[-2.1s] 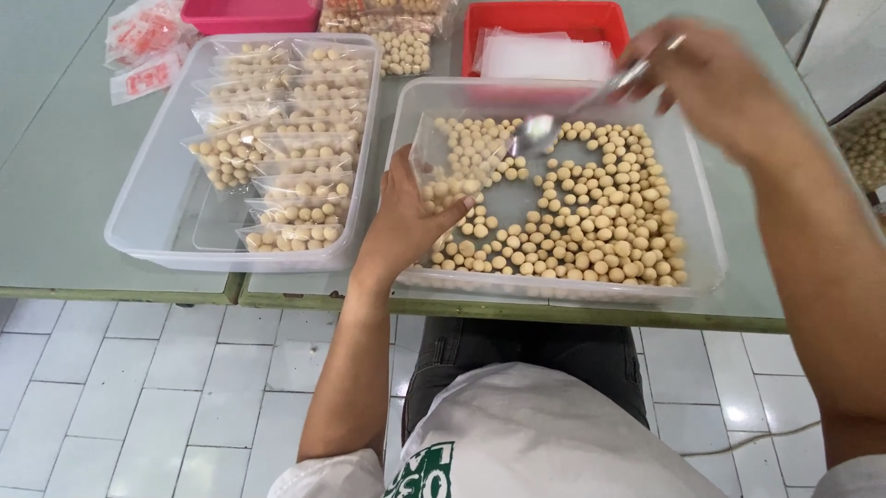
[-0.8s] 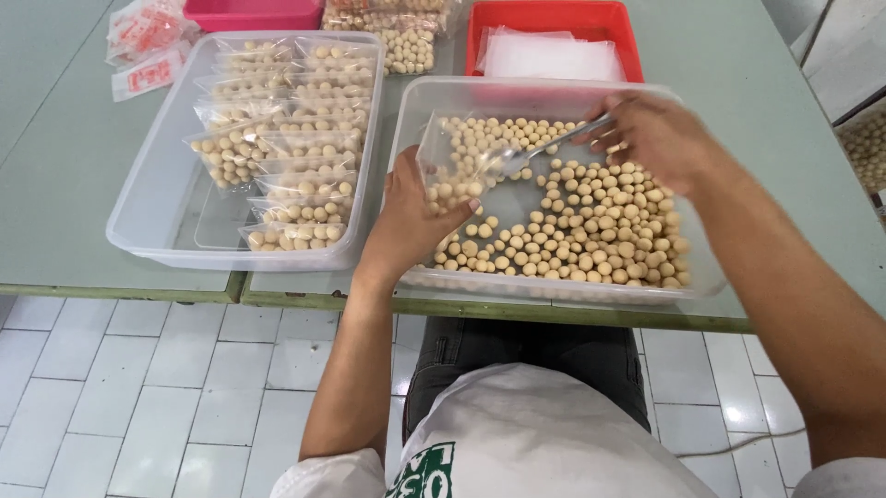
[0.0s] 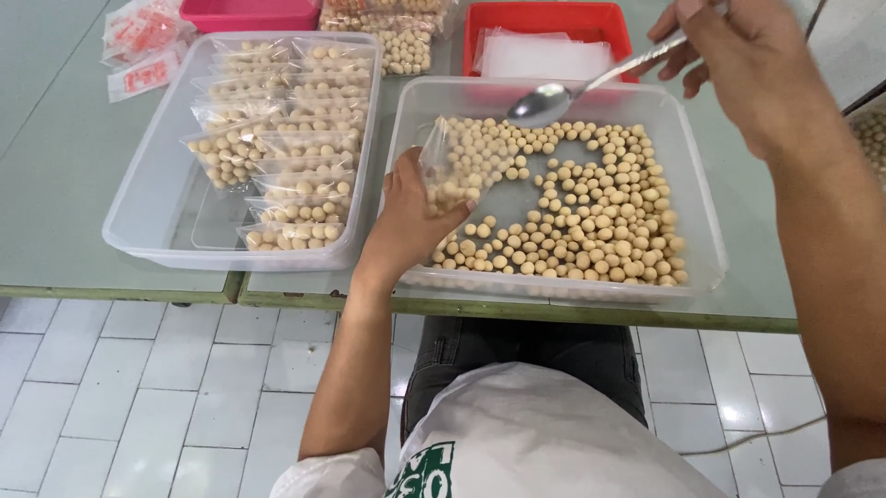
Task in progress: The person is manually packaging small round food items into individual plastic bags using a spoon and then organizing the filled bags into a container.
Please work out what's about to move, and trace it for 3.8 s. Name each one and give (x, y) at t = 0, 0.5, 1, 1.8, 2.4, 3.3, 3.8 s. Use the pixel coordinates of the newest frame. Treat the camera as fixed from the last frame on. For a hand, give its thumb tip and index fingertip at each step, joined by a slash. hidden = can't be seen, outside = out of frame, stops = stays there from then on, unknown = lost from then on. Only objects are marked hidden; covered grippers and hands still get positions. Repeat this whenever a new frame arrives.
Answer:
metal spoon: (598, 80) (536, 185) (539, 179) (578, 67) (572, 143) (604, 81) (528, 90)
right hand: (693, 7)/(667, 32) (572, 139)/(560, 157) (587, 132)/(572, 147) outside/(648, 6) (621, 97)/(599, 118) (697, 6)/(672, 40) (598, 29)/(566, 47)

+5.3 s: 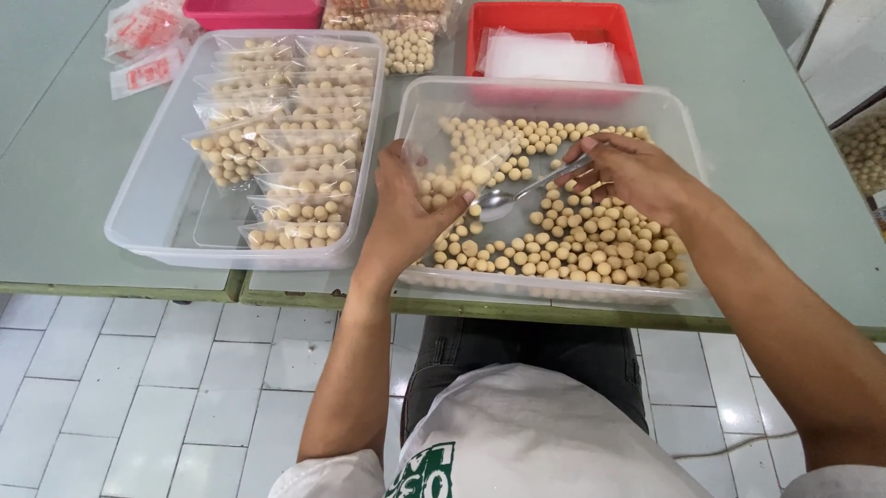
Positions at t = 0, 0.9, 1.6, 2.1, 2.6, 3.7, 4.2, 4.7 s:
metal spoon: (534, 184) (584, 40) (523, 186) (584, 101) hidden (506, 193) (581, 90) hidden
small clear plastic bag of round snacks: (454, 166) (453, 163) (439, 157) stops
left hand: (477, 200)/(417, 149) (469, 192)/(424, 161) (467, 176)/(406, 145) (459, 179)/(412, 145) (461, 182)/(419, 156) (468, 173)/(410, 145) (457, 175)/(411, 146) (456, 176)/(383, 137)
right hand: (582, 141)/(568, 158) outside (562, 141)/(550, 155) (671, 46)/(639, 75) unknown

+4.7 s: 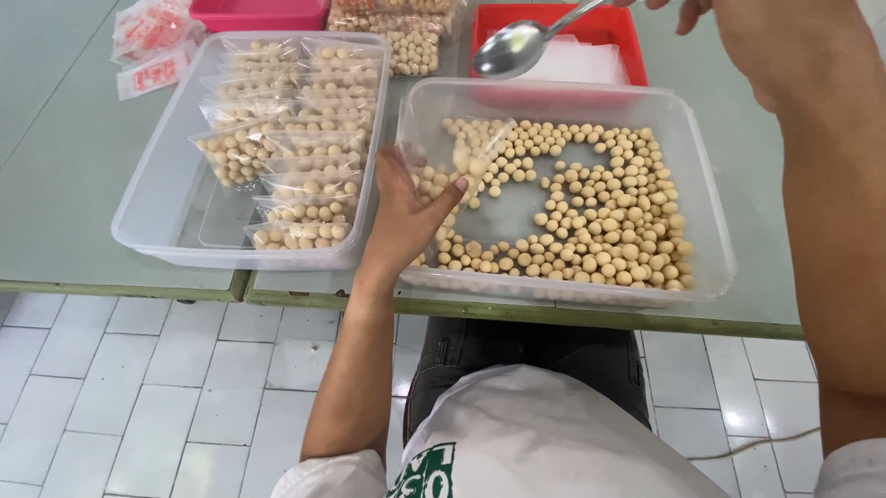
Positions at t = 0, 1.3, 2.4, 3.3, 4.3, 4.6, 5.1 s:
metal spoon: hidden (521, 174) (549, 40) (503, 207) (564, 121) (586, 89) (513, 194)
left hand: (461, 178)/(388, 139) (472, 178)/(415, 150) (461, 175)/(416, 146) (459, 179)/(402, 148) (470, 184)/(426, 151) (459, 177)/(417, 153) (466, 176)/(409, 146)

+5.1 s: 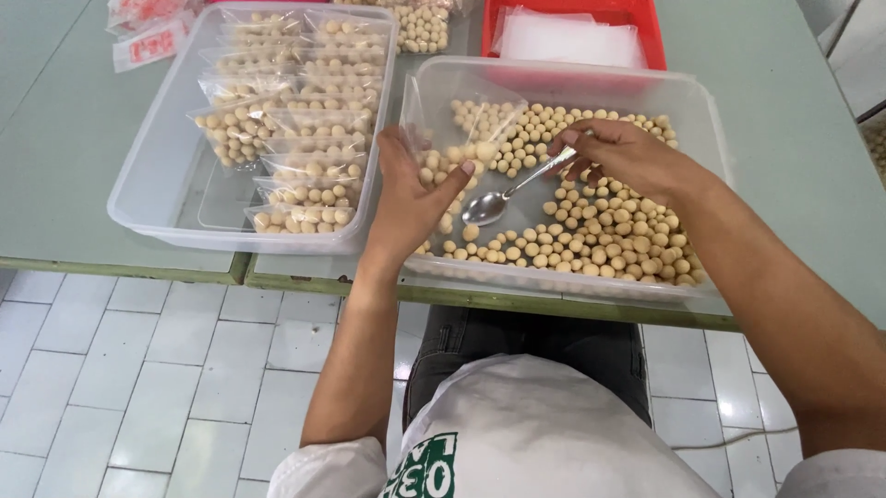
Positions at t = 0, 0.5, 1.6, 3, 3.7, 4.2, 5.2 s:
metal spoon: (523, 181) (516, 201) hidden (524, 157) (595, 61) (574, 26) (583, 193)
small clear plastic bag of round snacks: (454, 141) (455, 142) (457, 141) (454, 141) (456, 141) (461, 144) (513, 168)
left hand: (478, 160)/(417, 127) (474, 160)/(414, 126) (468, 160)/(424, 130) (464, 156)/(406, 126) (465, 159)/(422, 133) (471, 162)/(426, 135) (507, 162)/(507, 126)
right hand: (566, 135)/(554, 147) (557, 149)/(543, 165) unknown

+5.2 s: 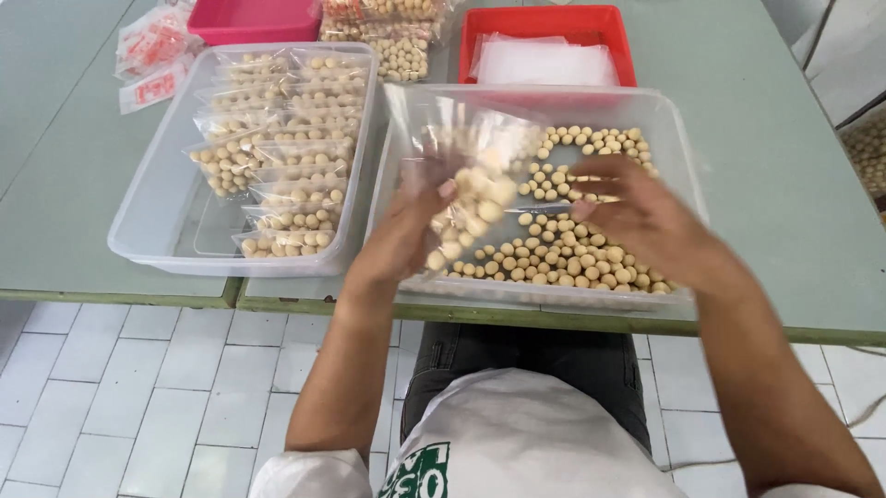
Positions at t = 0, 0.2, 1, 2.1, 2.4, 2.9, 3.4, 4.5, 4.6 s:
small clear plastic bag of round snacks: (468, 187) (513, 197) (551, 195) (542, 197) (544, 202) (541, 206) (529, 213) (539, 236) (545, 236)
left hand: (455, 182)/(465, 147) (496, 187)/(538, 197) (534, 231)/(525, 165) (501, 202)/(520, 186) (524, 239)/(527, 176) (520, 224)/(528, 184) (497, 197)/(514, 197) (505, 218)/(505, 212) (514, 223)/(520, 211)
right hand: (583, 212)/(570, 174) (522, 244)/(520, 164) (538, 263)/(542, 185) (568, 225)/(554, 178) (563, 236)/(554, 188) (556, 237)/(545, 195) (573, 203)/(553, 186) (597, 206)/(585, 202) (595, 209)/(581, 203)

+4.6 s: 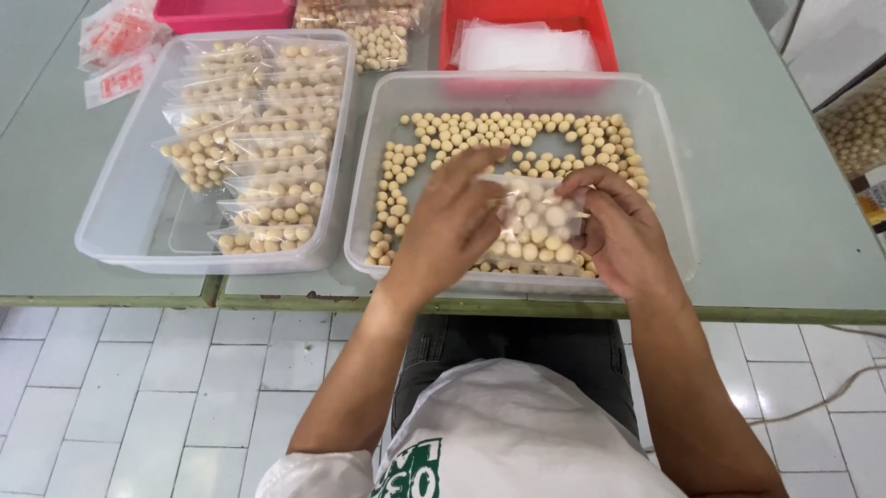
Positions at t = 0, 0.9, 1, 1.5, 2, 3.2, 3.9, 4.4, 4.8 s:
small clear plastic bag of round snacks: (533, 221) (523, 160) (522, 164) (506, 198) (431, 178) (207, 162) stops
left hand: (501, 208)/(508, 196) (530, 195)/(515, 164) (529, 199)/(490, 153) (489, 225)/(461, 141) (419, 208)/(391, 163) (200, 198)/(173, 185) (183, 178)/(164, 174) (199, 185)/(203, 181) (205, 179)/(204, 189)
right hand: (584, 194)/(569, 187) (552, 216)/(553, 166) (556, 212)/(556, 170) (540, 232)/(533, 188) (526, 238)/(524, 179) (542, 232)/(528, 202) (513, 224)/(491, 210) (406, 74)/(402, 78) outside

